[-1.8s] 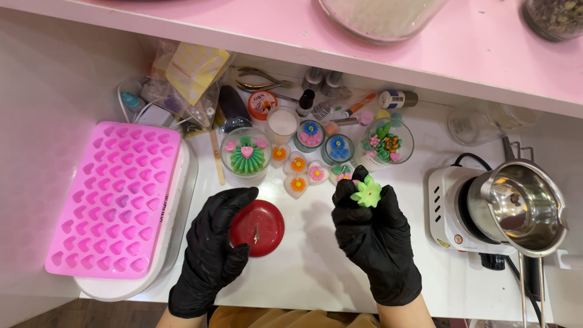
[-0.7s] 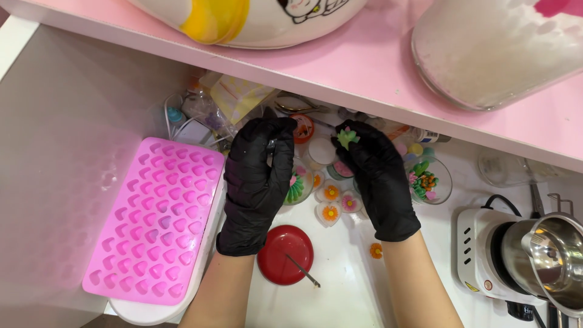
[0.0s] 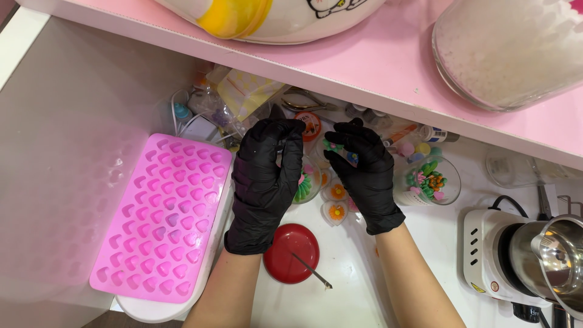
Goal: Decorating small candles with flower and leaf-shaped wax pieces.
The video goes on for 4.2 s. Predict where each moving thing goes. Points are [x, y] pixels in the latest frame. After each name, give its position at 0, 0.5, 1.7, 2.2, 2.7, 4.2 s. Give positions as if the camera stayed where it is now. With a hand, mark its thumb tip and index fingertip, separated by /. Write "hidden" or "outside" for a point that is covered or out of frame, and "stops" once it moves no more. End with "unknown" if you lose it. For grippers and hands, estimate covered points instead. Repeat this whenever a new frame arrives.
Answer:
green wax succulent with pink flowers: [333, 146] [336, 145] [347, 134] [343, 136] [336, 141] [386, 205]
small glass of white candle wax: [320, 151] [320, 151] hidden hidden hidden [397, 220]
left hand: [294, 140]/[295, 124] [297, 141]/[295, 125] [327, 127]/[325, 121] [326, 127]/[323, 122] [327, 132]/[320, 119] [391, 225]/[395, 170]
right hand: [329, 157]/[333, 135] [333, 155]/[341, 130] [361, 146]/[358, 124] [345, 147]/[350, 125] [340, 153]/[348, 133] [357, 224]/[401, 174]

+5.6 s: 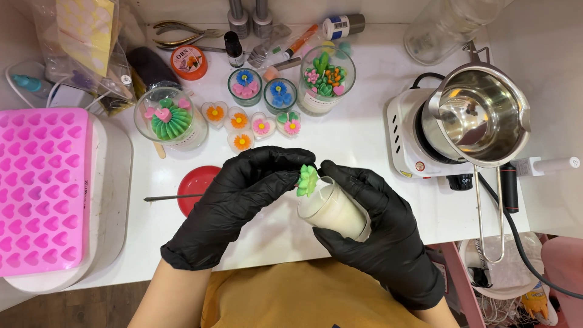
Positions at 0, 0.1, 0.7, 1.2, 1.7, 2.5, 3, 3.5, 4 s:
green wax succulent with pink flowers: [307, 180] [308, 183] [309, 193] [320, 197] [332, 207] [309, 202] [313, 199] [316, 200] [310, 210]
small glass of white candle wax: [334, 210] [335, 212] [337, 211] [332, 210] [335, 214] [308, 210] [310, 207] [314, 208] [299, 213]
left hand: [290, 181]/[305, 160] [290, 184]/[306, 162] [299, 200]/[310, 174] [316, 214]/[327, 181] [326, 222]/[349, 180] [307, 222]/[314, 184] [315, 216]/[314, 178] [315, 213]/[323, 182] [310, 227]/[307, 202]
right hand: [318, 226]/[327, 165] [321, 234]/[327, 169] [327, 234]/[336, 170] [321, 238]/[346, 162] [318, 233]/[349, 164] [303, 227]/[319, 164] [305, 224]/[323, 168] [319, 231]/[338, 171] [346, 227]/[350, 180]

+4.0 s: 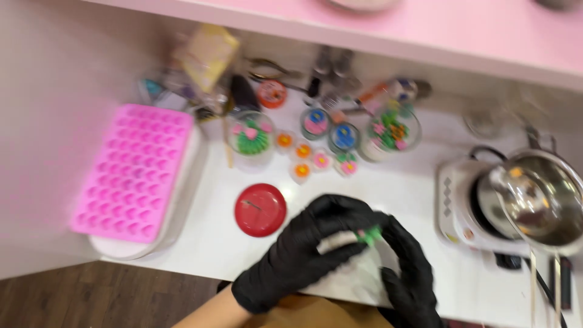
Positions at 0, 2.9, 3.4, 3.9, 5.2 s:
green wax succulent with pink flowers: [369, 236] hidden hidden hidden [367, 205]
scissors with black and red handles: hidden [520, 166] [554, 177] outside [452, 260]
right hand: [381, 267]/[394, 223] [504, 198]/[513, 189] outside outside [408, 303]/[405, 278]

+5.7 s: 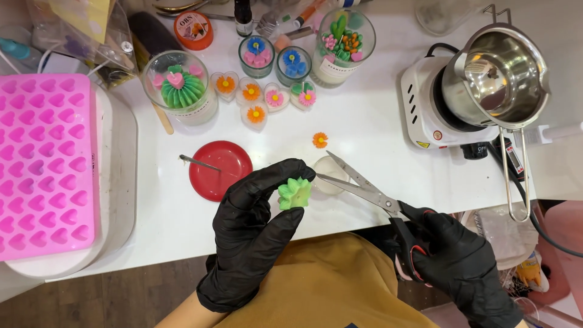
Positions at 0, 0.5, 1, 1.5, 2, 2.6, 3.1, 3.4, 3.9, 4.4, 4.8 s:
green wax succulent with pink flowers: [294, 193] [286, 184] [287, 183] [298, 174] [299, 175] [300, 175] [301, 175] [301, 175] [306, 175] [315, 166] [317, 162]
scissors with black and red handles: [389, 204] [382, 195] [381, 197] [411, 220] [416, 217] [414, 215] [415, 209] [415, 204] [417, 193] [361, 147] [360, 136]
left hand: [298, 214]/[285, 170] [290, 204]/[280, 161] [291, 202]/[282, 160] [305, 193]/[297, 155] [306, 192]/[301, 155] [305, 193]/[301, 158] [306, 192]/[302, 157] [307, 193]/[303, 158] [313, 190]/[308, 156] [312, 174]/[313, 150] [317, 174]/[313, 149]
right hand: [410, 250]/[415, 212] [409, 237]/[411, 200] [406, 242]/[401, 209] [485, 273]/[492, 237] [539, 283]/[542, 255] [543, 264]/[545, 242] unknown

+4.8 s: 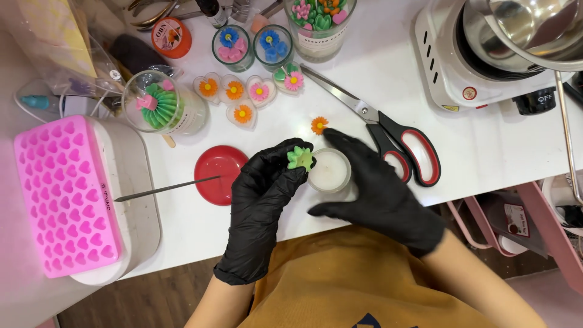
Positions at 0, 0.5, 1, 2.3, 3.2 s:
green wax succulent with pink flowers: [300, 159] [305, 171] [307, 179] [293, 180] [296, 180]
small glass of white candle wax: [329, 172] [333, 184] [322, 194] [303, 182] [296, 185]
left hand: [299, 172]/[295, 144] [300, 181]/[300, 156] [306, 194]/[309, 167] [290, 187]/[284, 164] [277, 191]/[266, 165]
right hand: [319, 204]/[328, 137] [320, 198]/[320, 143] [310, 210]/[310, 146] [307, 203]/[310, 137] [311, 140]/[300, 119]

